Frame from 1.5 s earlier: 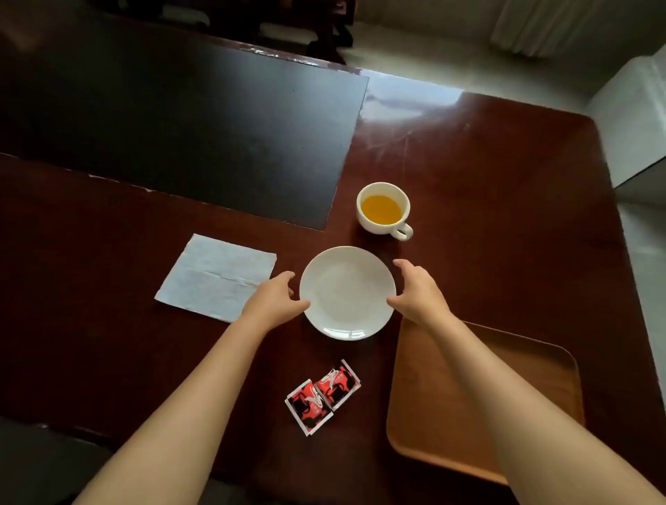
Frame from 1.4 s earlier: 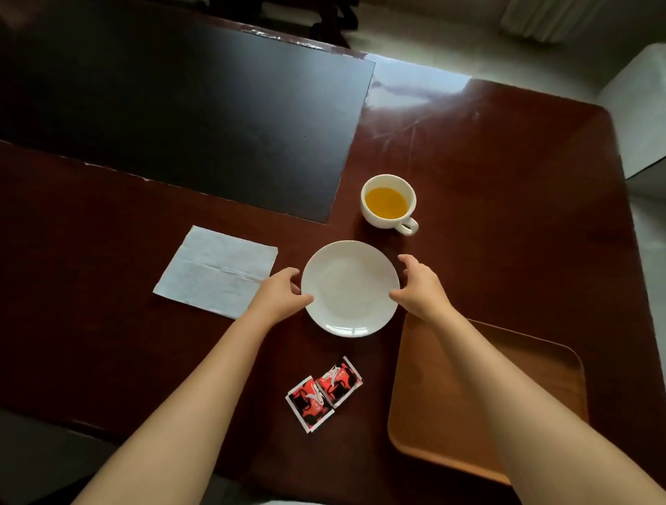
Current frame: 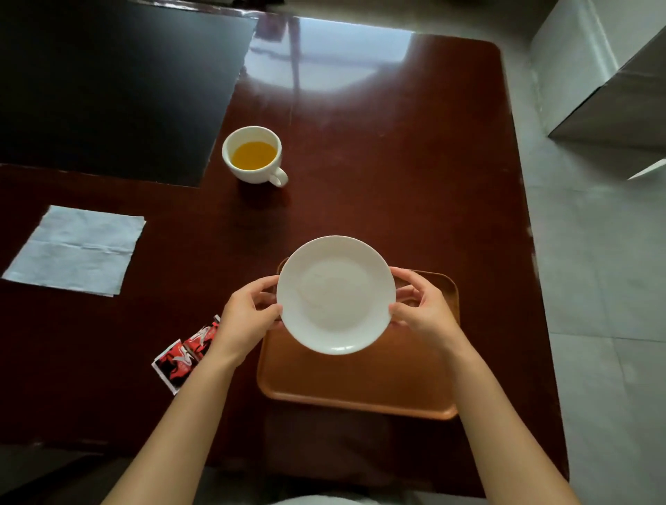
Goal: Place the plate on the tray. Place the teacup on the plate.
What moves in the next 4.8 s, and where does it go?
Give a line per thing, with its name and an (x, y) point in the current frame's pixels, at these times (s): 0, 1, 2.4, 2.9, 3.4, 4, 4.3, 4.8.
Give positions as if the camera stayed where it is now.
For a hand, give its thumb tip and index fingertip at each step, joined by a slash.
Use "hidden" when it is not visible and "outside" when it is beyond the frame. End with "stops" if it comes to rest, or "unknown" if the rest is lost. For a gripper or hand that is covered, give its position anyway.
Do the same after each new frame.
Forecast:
white round plate: (336, 295) (333, 312) stops
white teacup with tea: (253, 155) (253, 155) (253, 155) (268, 158) (320, 242) (338, 294) (335, 299) (334, 301)
left hand: (282, 305)/(285, 272) (285, 316)/(281, 289) (242, 178)/(239, 135) (252, 184)/(248, 131) (305, 277)/(294, 221) (333, 329)/(316, 268) (328, 334)/(311, 276) (325, 336)/(307, 279)
right hand: (383, 305)/(384, 267) (376, 316)/(378, 283) (258, 180)/(269, 142) (278, 190)/(284, 138) (338, 275)/(338, 217) (358, 319)/(357, 264) (354, 325)/(352, 272) (352, 327)/(351, 272)

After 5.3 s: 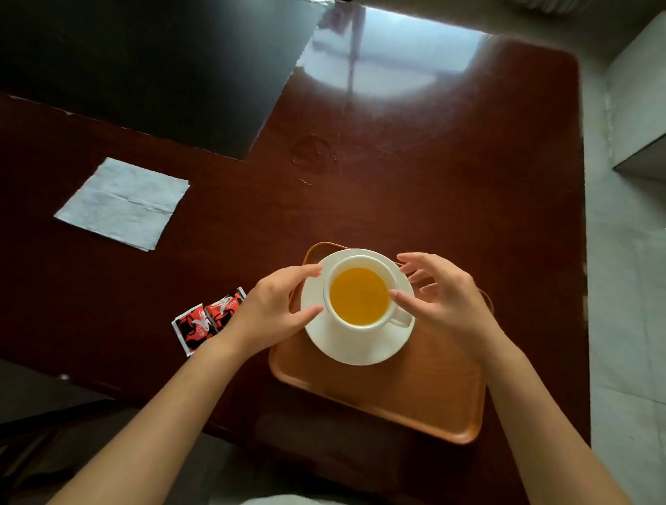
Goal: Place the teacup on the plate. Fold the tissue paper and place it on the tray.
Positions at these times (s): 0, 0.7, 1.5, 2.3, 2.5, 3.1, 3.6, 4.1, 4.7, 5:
white tissue paper: (125, 202) (125, 202) (125, 202) (125, 202) (130, 198) (125, 195) (117, 190) (151, 207) (151, 208) (145, 202)
left hand: (321, 306)/(321, 262) (145, 265)/(141, 231) (41, 228)/(48, 211) (84, 219)/(83, 195) (87, 211)/(85, 194) (73, 195)/(78, 202) (93, 193)/(116, 177) (136, 219)/(151, 187) (118, 247)/(126, 226) (113, 212)/(121, 214)
right hand: (387, 291)/(394, 255) (175, 253)/(185, 216) (104, 221)/(128, 211) (130, 236)/(142, 210) (133, 239)/(145, 213) (128, 239)/(148, 214) (172, 230)/(182, 198) (151, 224)/(170, 194) (148, 233)/(151, 235) (136, 229)/(154, 227)

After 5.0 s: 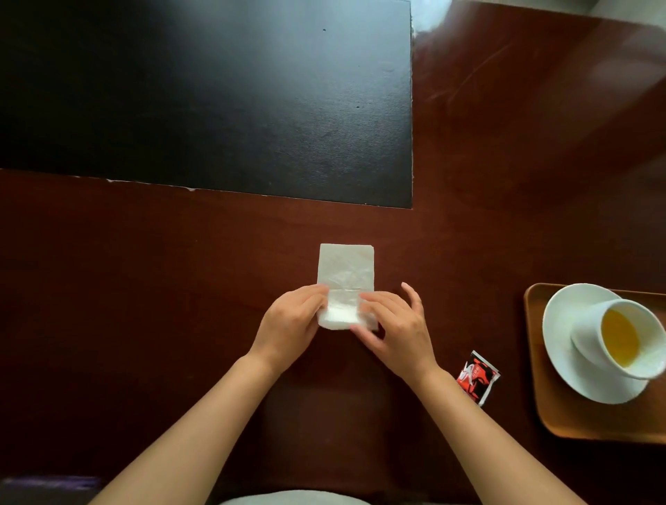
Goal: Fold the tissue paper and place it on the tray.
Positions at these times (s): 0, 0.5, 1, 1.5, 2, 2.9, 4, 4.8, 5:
white tissue paper: (347, 286) (348, 268) (348, 269) (344, 268) (347, 267) (362, 281) (597, 492) outside outside
left hand: (319, 307)/(325, 307) (325, 293)/(324, 268) (324, 285)/(319, 241) (341, 295)/(340, 256) (337, 274)/(308, 251) (337, 286)/(340, 280) (540, 476)/(552, 478) outside outside
right hand: (354, 322)/(361, 311) (364, 275)/(374, 281) (360, 277)/(376, 262) (355, 281)/(364, 248) (357, 281)/(368, 248) (396, 281)/(399, 262) (629, 495)/(633, 495) outside outside

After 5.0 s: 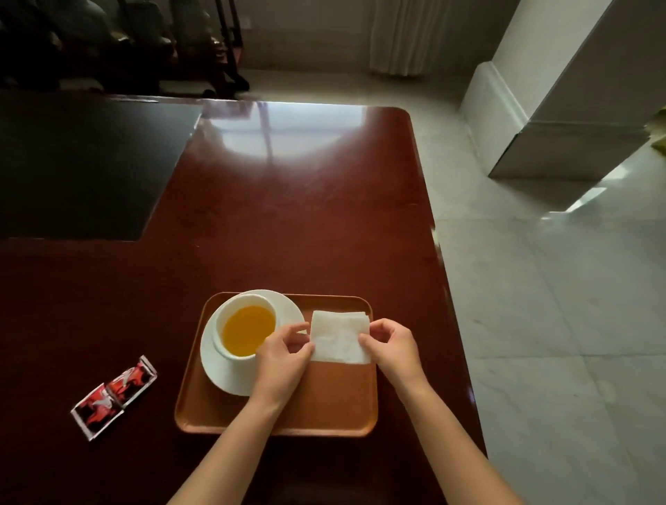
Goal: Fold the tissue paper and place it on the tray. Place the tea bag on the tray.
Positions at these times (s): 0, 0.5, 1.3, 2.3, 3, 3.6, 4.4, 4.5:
red and black tea bag packet: (97, 411) (97, 411) (97, 411) (97, 411) (94, 414) (51, 380) (73, 335) (80, 335)
red and black tea bag packet: (131, 381) (131, 381) (131, 381) (131, 381) (131, 384) (93, 326) (64, 336) (71, 336)
left hand: (313, 344)/(311, 325) (337, 362)/(330, 321) (359, 372)/(348, 331) (68, 400)/(60, 372) (90, 407)/(89, 394) (40, 375)/(42, 367) (64, 342)/(58, 324) (69, 342)/(63, 323)
right hand: (359, 335)/(360, 334) (362, 318)/(365, 320) (359, 341)/(356, 318) (136, 366)/(136, 345) (138, 383)/(137, 361) (110, 325)/(102, 323) (74, 329)/(89, 308) (85, 326)/(86, 320)

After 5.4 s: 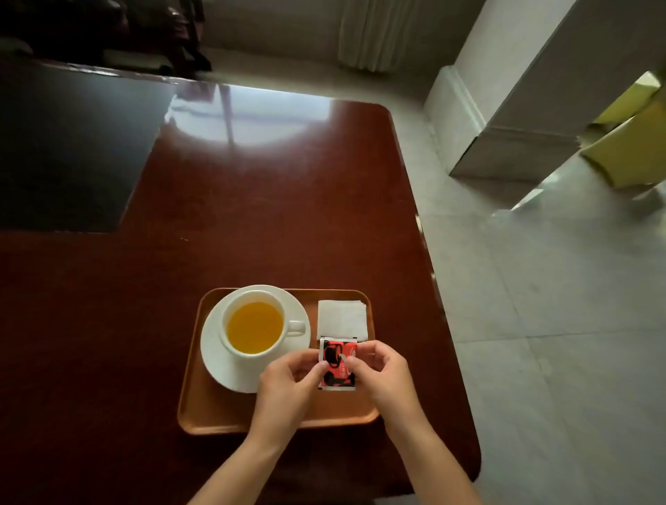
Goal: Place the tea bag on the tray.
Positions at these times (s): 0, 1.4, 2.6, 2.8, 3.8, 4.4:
white round plate: (255, 339) (255, 339) (255, 339) (255, 339) (255, 336) (250, 356)
white teacup with tea: (254, 325) (254, 325) (254, 325) (254, 325) (256, 325) (250, 344)
red and black tea bag packet: (335, 362) (333, 378) (324, 378) stops
red and black tea bag packet: (339, 363) (340, 381) (355, 376) stops
left hand: (330, 362)/(331, 352) (330, 408)/(326, 381) (337, 417)/(327, 382) (284, 394)/(284, 376) (201, 329)/(206, 326) (193, 354)/(197, 352)
right hand: (344, 357)/(344, 352) (337, 380)/(348, 358) (358, 369)/(366, 357) (349, 357)/(351, 341) (301, 323)/(303, 317) (293, 339)/(296, 329)

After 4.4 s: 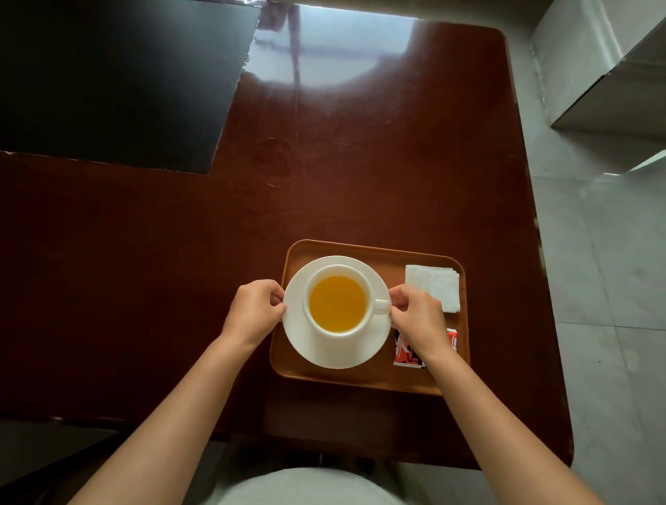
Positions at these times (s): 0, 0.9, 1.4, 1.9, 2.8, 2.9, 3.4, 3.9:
left hand: (284, 303)/(287, 301) (281, 302)/(285, 297) (284, 295)/(287, 290) (289, 324)/(284, 298) (435, 393)/(418, 350) (434, 392)/(414, 349) (430, 388)/(410, 345) (437, 387)/(421, 345)
right hand: (381, 302)/(384, 291) (381, 321)/(376, 295) (381, 319)/(375, 294) (446, 304)/(439, 276) (451, 312)/(442, 292) (446, 347)/(442, 327) (441, 361)/(437, 340) (451, 356)/(447, 336)

